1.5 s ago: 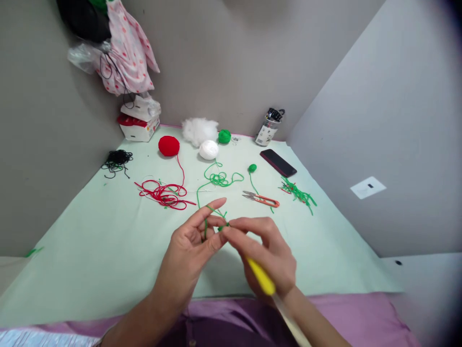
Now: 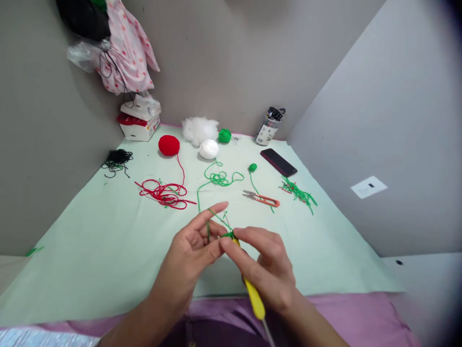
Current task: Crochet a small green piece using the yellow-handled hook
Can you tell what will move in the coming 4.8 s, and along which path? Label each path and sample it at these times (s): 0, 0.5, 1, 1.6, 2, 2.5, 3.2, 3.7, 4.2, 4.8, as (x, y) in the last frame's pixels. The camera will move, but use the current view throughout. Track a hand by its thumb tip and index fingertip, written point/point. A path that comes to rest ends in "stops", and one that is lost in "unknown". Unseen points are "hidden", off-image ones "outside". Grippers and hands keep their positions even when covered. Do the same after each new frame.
yellow-handled crochet hook: (250, 289) (264, 273) (277, 224) (287, 243) (294, 233) (281, 222) (274, 214) (250, 289) (273, 251) (274, 217)
left hand: (231, 232)/(227, 205) (230, 227)/(225, 202) (230, 234)/(229, 208) (223, 234)/(225, 215) (224, 224)/(224, 201) (229, 233)/(228, 201) (227, 232)/(225, 206) (229, 230)/(225, 202) (230, 228)/(224, 202) (232, 233)/(229, 209)
right hand: (240, 248)/(224, 243) (235, 241)/(224, 233) (251, 222)/(239, 225) (247, 240)/(232, 238) (262, 229)/(248, 227) (258, 223)/(246, 226) (259, 214)/(248, 221) (238, 248)/(223, 243) (237, 235)/(225, 233) (252, 218)/(241, 222)

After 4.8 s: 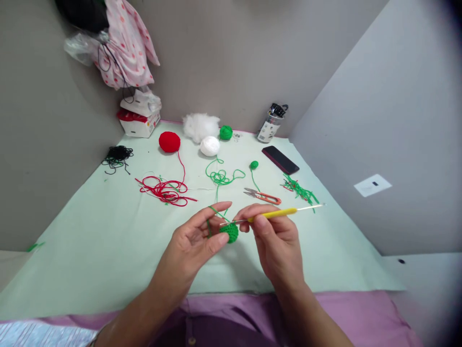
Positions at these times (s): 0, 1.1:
yellow-handled crochet hook: (276, 214) (287, 224)
right hand: (253, 215)/(242, 219) (259, 224)/(244, 223)

